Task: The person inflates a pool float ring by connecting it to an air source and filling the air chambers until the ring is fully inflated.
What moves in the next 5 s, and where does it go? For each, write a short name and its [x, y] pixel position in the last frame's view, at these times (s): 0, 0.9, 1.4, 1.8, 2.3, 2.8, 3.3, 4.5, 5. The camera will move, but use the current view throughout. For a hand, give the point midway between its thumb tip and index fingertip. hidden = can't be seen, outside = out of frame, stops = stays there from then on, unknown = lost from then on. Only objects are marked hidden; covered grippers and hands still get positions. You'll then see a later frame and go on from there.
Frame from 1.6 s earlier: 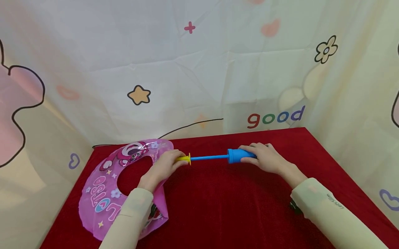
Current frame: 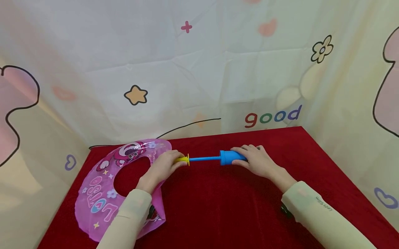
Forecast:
blue hand pump with yellow nozzle: [225, 158] [215, 160] [228, 157] [219, 157] [218, 160] [230, 157] [220, 158] [224, 155] [215, 154]
left hand: [190, 160] [198, 160] [193, 158] [198, 158] [197, 159] [190, 159] [198, 159] [189, 156] [196, 155]
right hand: [231, 154] [218, 156] [234, 153] [223, 153] [224, 155] [238, 153] [223, 154] [231, 152] [216, 151]

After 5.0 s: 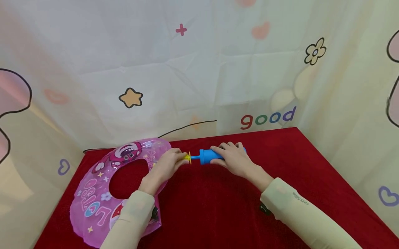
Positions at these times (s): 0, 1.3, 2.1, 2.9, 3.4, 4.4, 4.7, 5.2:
blue hand pump with yellow nozzle: [211, 156] [212, 156] [221, 158] [212, 157] [217, 160] [211, 158] [211, 163] [222, 158]
left hand: [192, 157] [190, 158] [184, 160] [196, 159] [189, 161] [196, 159] [194, 162] [188, 161]
right hand: [212, 153] [216, 153] [229, 154] [214, 153] [222, 156] [213, 155] [214, 158] [228, 155]

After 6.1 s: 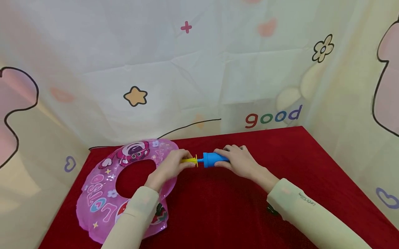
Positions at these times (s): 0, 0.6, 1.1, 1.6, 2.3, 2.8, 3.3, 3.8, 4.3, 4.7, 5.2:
blue hand pump with yellow nozzle: [213, 160] [226, 154] [214, 154] [219, 157] [219, 156] [211, 158] [225, 156] [217, 156] [217, 156] [226, 153] [218, 153]
right hand: [216, 156] [233, 150] [216, 151] [225, 153] [224, 152] [212, 154] [230, 153] [220, 153] [220, 154] [231, 150] [219, 150]

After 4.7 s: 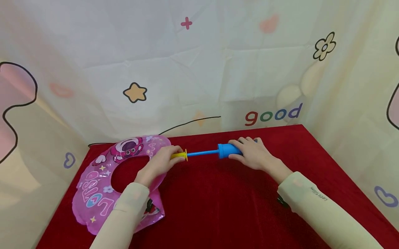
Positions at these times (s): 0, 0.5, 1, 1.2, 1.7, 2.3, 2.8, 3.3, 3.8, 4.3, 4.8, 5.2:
blue hand pump with yellow nozzle: [223, 151] [215, 151] [211, 153] [217, 151] [217, 151] [211, 154] [225, 151] [213, 153] [217, 154] [227, 151] [215, 154] [217, 155]
left hand: [188, 156] [194, 153] [192, 155] [187, 155] [189, 155] [195, 155] [187, 156] [194, 156] [192, 157] [190, 156] [198, 155] [196, 157]
right hand: [228, 148] [217, 148] [214, 150] [222, 149] [221, 148] [212, 151] [230, 149] [214, 150] [221, 151] [232, 148] [216, 151] [221, 152]

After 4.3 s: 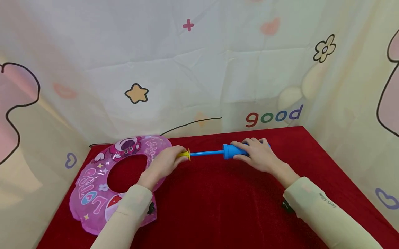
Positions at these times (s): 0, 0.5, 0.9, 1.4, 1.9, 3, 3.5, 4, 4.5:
blue hand pump with yellow nozzle: [228, 151] [215, 154] [218, 156] [225, 153] [214, 155] [219, 153] [214, 155] [228, 153] [216, 153]
right hand: [233, 149] [216, 151] [222, 152] [230, 150] [213, 151] [223, 150] [216, 152] [234, 150] [218, 151]

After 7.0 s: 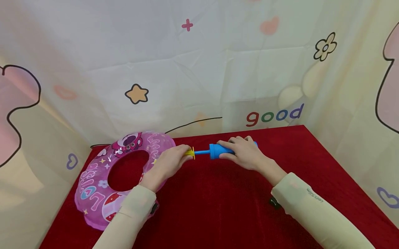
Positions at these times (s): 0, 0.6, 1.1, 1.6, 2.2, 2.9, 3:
blue hand pump with yellow nozzle: [218, 151] [222, 152] [225, 150] [214, 153] [228, 149] [214, 153] [215, 152]
right hand: [220, 148] [227, 149] [229, 147] [214, 151] [234, 147] [214, 149] [217, 149]

